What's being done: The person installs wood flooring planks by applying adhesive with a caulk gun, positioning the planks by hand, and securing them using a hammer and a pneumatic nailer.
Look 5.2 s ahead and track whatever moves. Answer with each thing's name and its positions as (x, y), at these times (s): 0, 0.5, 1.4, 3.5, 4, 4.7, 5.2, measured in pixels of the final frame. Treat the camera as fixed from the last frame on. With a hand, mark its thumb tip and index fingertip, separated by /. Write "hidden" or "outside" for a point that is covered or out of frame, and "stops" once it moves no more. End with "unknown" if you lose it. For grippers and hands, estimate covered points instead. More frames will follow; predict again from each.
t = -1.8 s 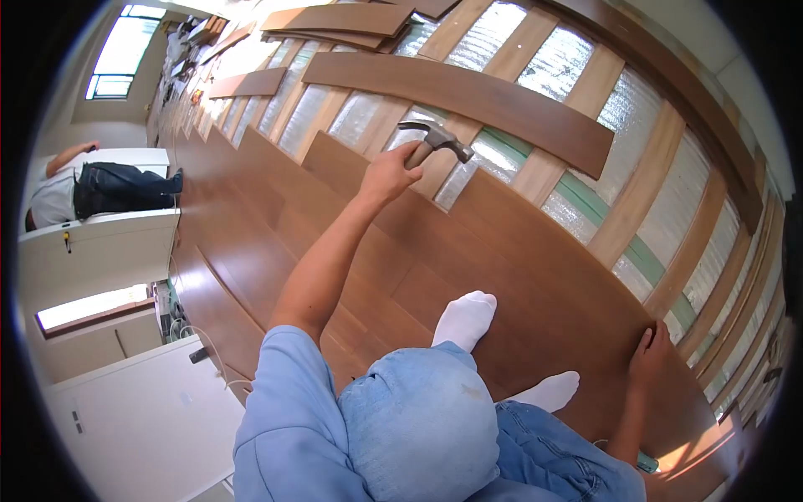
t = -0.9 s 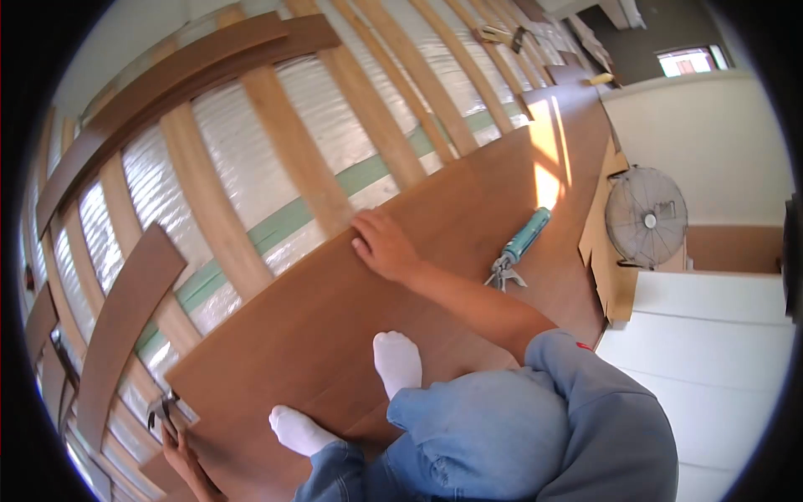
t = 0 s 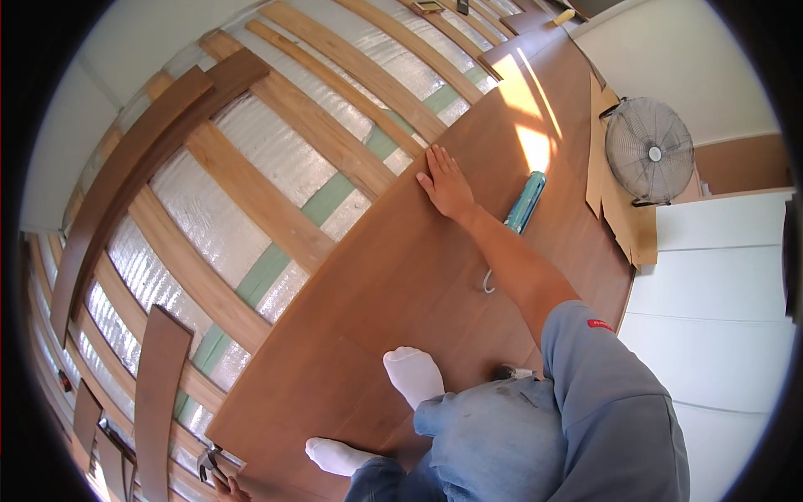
claw hammer with wooden handle: (216, 472) (215, 470) (223, 468) (311, 169) (317, 153) stops
left hand: (230, 475)/(213, 472) (228, 474)/(212, 469) (238, 474)/(222, 468) (273, 403)/(251, 389) (279, 418)/(260, 404) (280, 419)/(258, 406) (280, 412)/(257, 400)
right hand: (420, 173)/(430, 149) (427, 192)/(444, 169) (417, 170)/(432, 149) (296, 169)/(302, 162) (414, 195)/(430, 167) (421, 214)/(424, 197) (515, 299)/(517, 293)

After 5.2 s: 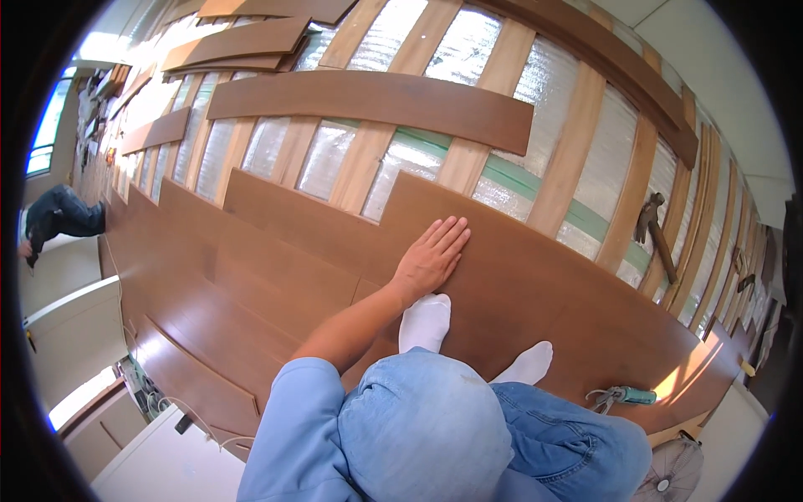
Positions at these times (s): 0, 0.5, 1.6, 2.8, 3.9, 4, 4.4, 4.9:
silver pneumatic nailer with air hose: hidden hidden hidden (531, 181) (489, 184) (491, 184) (498, 191) (487, 184)
left hand: (460, 255)/(469, 230) (403, 290)/(410, 265) (282, 259)/(267, 248) (264, 231)/(248, 232) stops
right hand: (571, 417)/(570, 416) (577, 307)/(578, 305) (532, 408)/(534, 408) (539, 182)/(533, 190) (484, 188)/(482, 191) (487, 190)/(484, 193) (495, 199)/(489, 199) (479, 194)/(476, 196)

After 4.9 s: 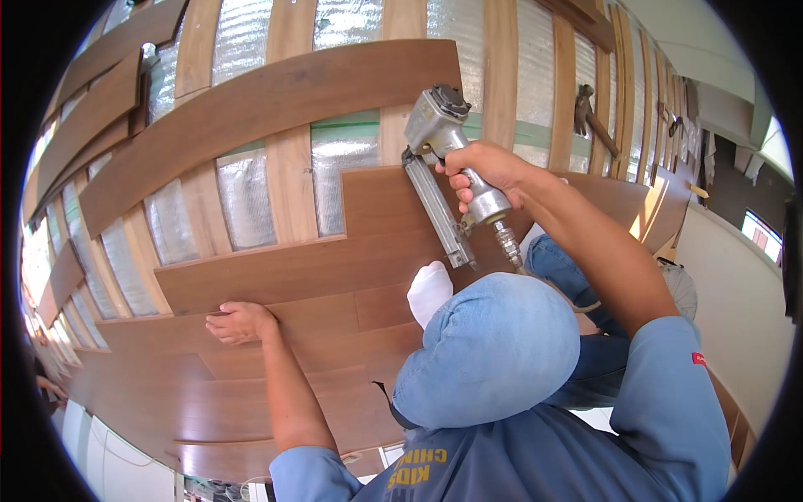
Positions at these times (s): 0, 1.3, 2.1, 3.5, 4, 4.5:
silver pneumatic nailer with air hose: (449, 156) (547, 168) (585, 169) (606, 172) (624, 181) (625, 181)
left hand: (222, 306)/(208, 318) (210, 305)/(200, 314) (434, 159)/(432, 137) (400, 160)/(402, 141) stops
right hand: (446, 171)/(440, 170) (546, 176)/(541, 178) (586, 180)/(577, 178) (609, 188)/(599, 187) (625, 191)/(622, 193) (626, 193)/(623, 195)

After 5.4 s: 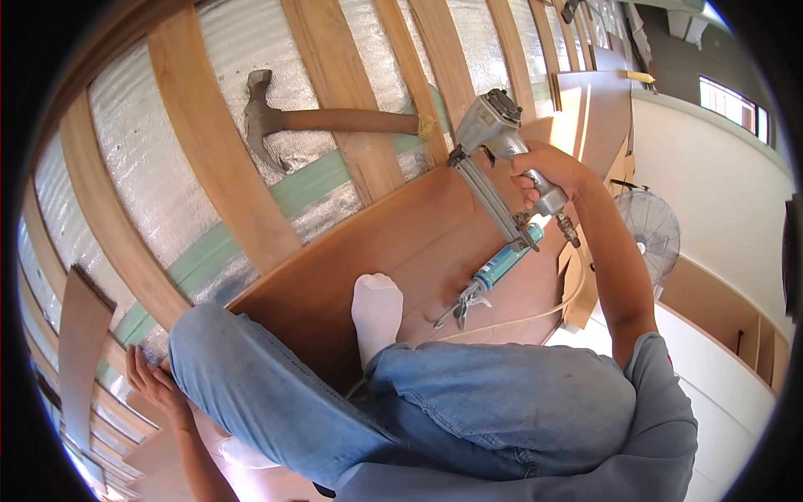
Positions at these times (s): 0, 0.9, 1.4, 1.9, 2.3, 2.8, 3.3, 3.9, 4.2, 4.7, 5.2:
silver pneumatic nailer with air hose: (504, 151) (517, 165) (547, 277) (521, 296) (517, 298) (526, 296) (528, 286) stops
left hand: (149, 364)/(136, 347) (148, 363)/(136, 345) (151, 357)/(138, 342) (143, 348)/(137, 341) (157, 358)/(144, 337) (160, 349)/(154, 330) (181, 357)/(167, 350) (185, 344)/(181, 343) (186, 349)/(179, 345) (175, 341)/(178, 346) (158, 327)/(170, 339)
right hand: (511, 171)/(511, 173) (526, 190)/(519, 161) (532, 289)/(561, 280) (505, 303)/(529, 302) (503, 303)/(527, 301) (517, 295)/(539, 293) (463, 191)/(477, 168) (473, 186)/(484, 163) (469, 186)/(479, 164) (461, 185)/(472, 163) (458, 184)/(478, 164)

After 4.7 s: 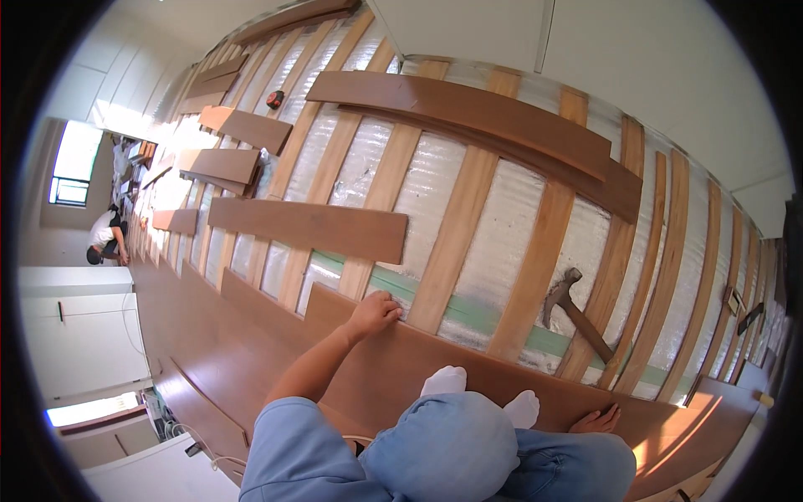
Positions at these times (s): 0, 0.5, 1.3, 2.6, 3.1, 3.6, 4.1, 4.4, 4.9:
claw hammer with wooden handle: (581, 323) (581, 323) (581, 317) (670, 282) stops
brown wood flooring plank: (467, 109) (467, 109) (467, 109) (467, 109) (438, 102) (457, 140) (464, 193) (468, 198) (474, 192)
brown wood flooring plank: (617, 190) (617, 190) (617, 190) (617, 190) (617, 190) (617, 190) (617, 190) (617, 190) (495, 136)
left hand: (398, 315)/(392, 317) (395, 297)/(387, 307) (385, 297)/(378, 310) (472, 220)/(469, 217) (476, 219)/(473, 216) (475, 223)/(472, 221) (460, 219)/(457, 216) stops
right hand: (602, 404)/(617, 397) (600, 403)/(620, 400) (590, 368)/(612, 354) (644, 219)/(657, 202) (538, 155)/(524, 99) (534, 191)/(519, 143) (528, 248)/(532, 192) (521, 233)/(530, 187) (506, 166)/(509, 113)

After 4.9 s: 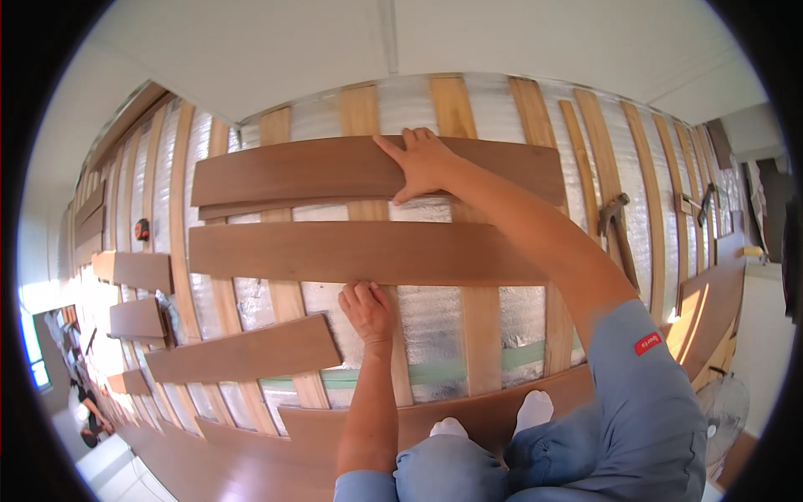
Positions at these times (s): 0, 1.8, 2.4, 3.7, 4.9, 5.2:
brown wood flooring plank: (376, 168) (552, 322) (564, 337) (568, 330) (557, 327) (547, 284)
left hand: (373, 284)/(370, 285) (396, 375)/(385, 384) (429, 376)/(412, 385) (444, 363)/(431, 368) (438, 360)/(425, 361) (376, 351)/(386, 350)
right hand: (402, 203)/(382, 137) (605, 346)/(602, 312) (617, 327)/(622, 305) (619, 311)/(629, 294) (598, 353)/(590, 312) (606, 320)/(602, 277)

